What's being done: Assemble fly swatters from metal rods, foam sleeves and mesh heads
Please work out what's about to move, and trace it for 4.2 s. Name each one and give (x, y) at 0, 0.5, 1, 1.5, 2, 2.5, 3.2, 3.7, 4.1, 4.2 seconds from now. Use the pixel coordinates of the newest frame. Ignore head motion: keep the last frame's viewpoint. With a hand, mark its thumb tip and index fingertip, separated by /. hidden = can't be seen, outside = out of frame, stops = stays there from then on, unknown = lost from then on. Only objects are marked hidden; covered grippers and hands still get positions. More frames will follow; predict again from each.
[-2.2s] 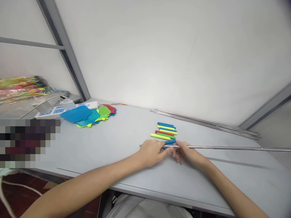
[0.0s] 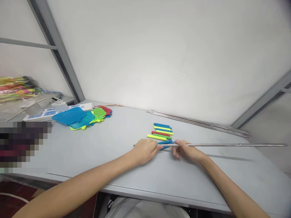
long telescopic metal rod: (211, 145) (213, 146) (213, 146) (212, 146) (205, 142) (201, 146) (204, 146) (207, 142) (206, 152) (206, 160)
left hand: (162, 145)/(154, 151) (163, 148)/(155, 153) (163, 148)/(155, 154) (163, 149)/(156, 155) (165, 148)/(159, 154) (163, 143)/(155, 148) (156, 134)/(153, 137) (160, 140)/(155, 137) (164, 141)/(153, 139) (164, 142)/(151, 141)
right hand: (176, 140)/(175, 156) (174, 141)/(174, 158) (174, 142)/(174, 159) (173, 142)/(172, 159) (173, 140)/(170, 154) (172, 139)/(168, 151) (176, 136)/(172, 144) (179, 133)/(174, 143) (175, 137)/(169, 151) (173, 141)/(167, 155)

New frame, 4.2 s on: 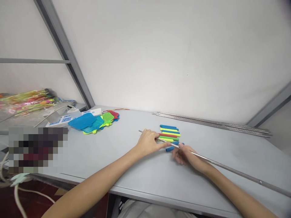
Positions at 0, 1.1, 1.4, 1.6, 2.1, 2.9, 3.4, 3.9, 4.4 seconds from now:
long telescopic metal rod: (217, 163) (217, 163) (217, 157) (218, 154) (218, 151) (219, 150) (218, 151) (219, 156) (220, 152)
left hand: (170, 145)/(157, 143) (170, 143)/(158, 146) (170, 143)/(159, 147) (170, 142)/(159, 149) (169, 142)/(157, 146) (170, 143)/(159, 149) (168, 144)/(159, 149) (173, 151)/(158, 150) (170, 146)/(159, 152)
right hand: (180, 143)/(174, 158) (180, 144)/(175, 160) (180, 142)/(175, 158) (180, 141)/(174, 155) (180, 141)/(175, 152) (181, 142)/(176, 154) stops

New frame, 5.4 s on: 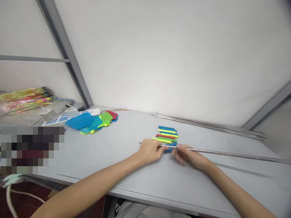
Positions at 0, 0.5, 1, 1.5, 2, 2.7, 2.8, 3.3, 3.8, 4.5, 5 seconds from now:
long telescopic metal rod: (217, 153) (217, 157) (218, 158) (217, 155) (217, 155) (217, 160) (217, 160) (218, 157) (218, 156) (220, 158) (221, 155)
left hand: (167, 147)/(158, 152) (169, 144)/(160, 143) (168, 145)/(156, 150) (167, 146)/(159, 152) (169, 145)/(159, 149) (170, 145)/(156, 148) (169, 144)/(156, 150) (166, 144)/(157, 151) (165, 145)/(160, 151) (169, 144)/(161, 144) (168, 143)/(156, 150)

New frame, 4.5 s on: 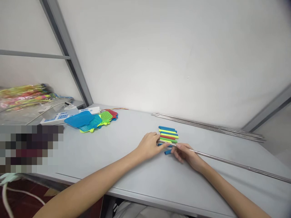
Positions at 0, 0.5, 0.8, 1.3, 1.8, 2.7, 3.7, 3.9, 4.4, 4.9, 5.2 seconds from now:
left hand: (169, 144)/(161, 144) (169, 144)/(156, 150) (169, 145)/(156, 152) (167, 146)/(158, 153) (166, 146)/(157, 153) (167, 147)/(160, 153) (169, 144)/(158, 150) (170, 146)/(158, 152) (169, 148)/(160, 153) (168, 147)/(160, 155) (166, 148)/(163, 154)

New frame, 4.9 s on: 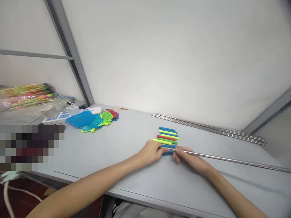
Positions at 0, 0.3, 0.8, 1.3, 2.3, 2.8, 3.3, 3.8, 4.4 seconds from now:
long telescopic metal rod: (222, 158) (222, 159) (222, 159) (222, 163) (225, 167) (224, 166) (222, 159) (222, 151) (223, 146)
left hand: (168, 148)/(161, 156) (167, 149)/(163, 155) (170, 149)/(162, 154) (171, 148)/(160, 152) (172, 153)/(157, 159) (171, 154)/(158, 160) (172, 152)/(160, 158) (172, 149)/(164, 154) (168, 149)/(165, 153)
right hand: (177, 149)/(176, 159) (177, 149)/(175, 160) (177, 148)/(176, 158) (179, 146)/(173, 157) (175, 152)/(174, 170) (176, 152)/(174, 170) (176, 148)/(174, 164) (181, 143)/(183, 159) (185, 141)/(188, 157)

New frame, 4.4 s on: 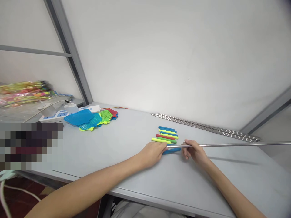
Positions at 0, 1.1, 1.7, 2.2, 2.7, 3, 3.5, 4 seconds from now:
long telescopic metal rod: (222, 145) (223, 152) (222, 150) (222, 153) (222, 153) (220, 157) stops
left hand: (167, 148)/(164, 152) (169, 153)/(164, 160) (169, 149)/(165, 154) (168, 142)/(165, 144) (165, 138)/(164, 142) (164, 146)/(161, 151) (165, 151)/(163, 156) (167, 152)/(164, 158)
right hand: (185, 140)/(187, 156) (183, 145)/(183, 162) (181, 143)/(182, 158) (182, 141)/(186, 153) (185, 139)/(188, 152) (182, 144)/(178, 160) (180, 147)/(176, 163) (179, 148)/(175, 166)

